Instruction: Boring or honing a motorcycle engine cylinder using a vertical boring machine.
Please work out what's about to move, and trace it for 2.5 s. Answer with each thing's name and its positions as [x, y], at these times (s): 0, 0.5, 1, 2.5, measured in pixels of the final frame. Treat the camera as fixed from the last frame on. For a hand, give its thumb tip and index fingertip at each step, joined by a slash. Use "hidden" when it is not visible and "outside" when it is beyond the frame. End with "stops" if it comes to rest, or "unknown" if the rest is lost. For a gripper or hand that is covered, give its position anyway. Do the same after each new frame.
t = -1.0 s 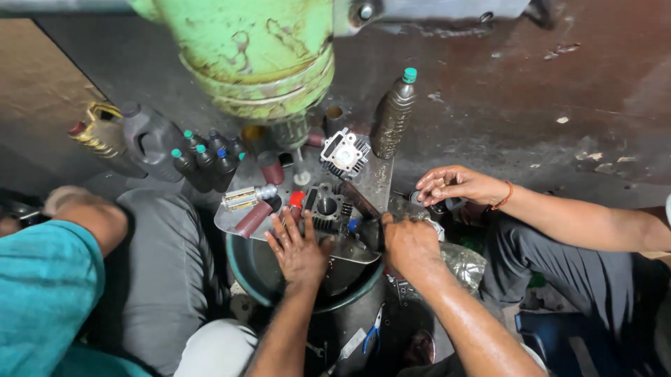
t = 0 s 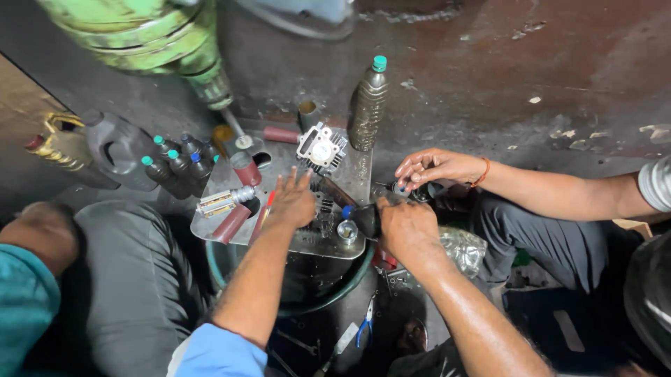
small dark oil bottle with blue cap: [365, 220] [388, 225] [361, 208] [365, 216]
silver metal piston: [347, 230] [328, 211] [311, 193] [309, 205]
left hand: [305, 204]/[305, 204] [355, 242]/[352, 212] [320, 207]/[316, 184] [322, 201]/[315, 197]
right hand: [391, 224]/[386, 207] [412, 238]/[407, 215] [390, 216]/[381, 195] [392, 219]/[385, 206]

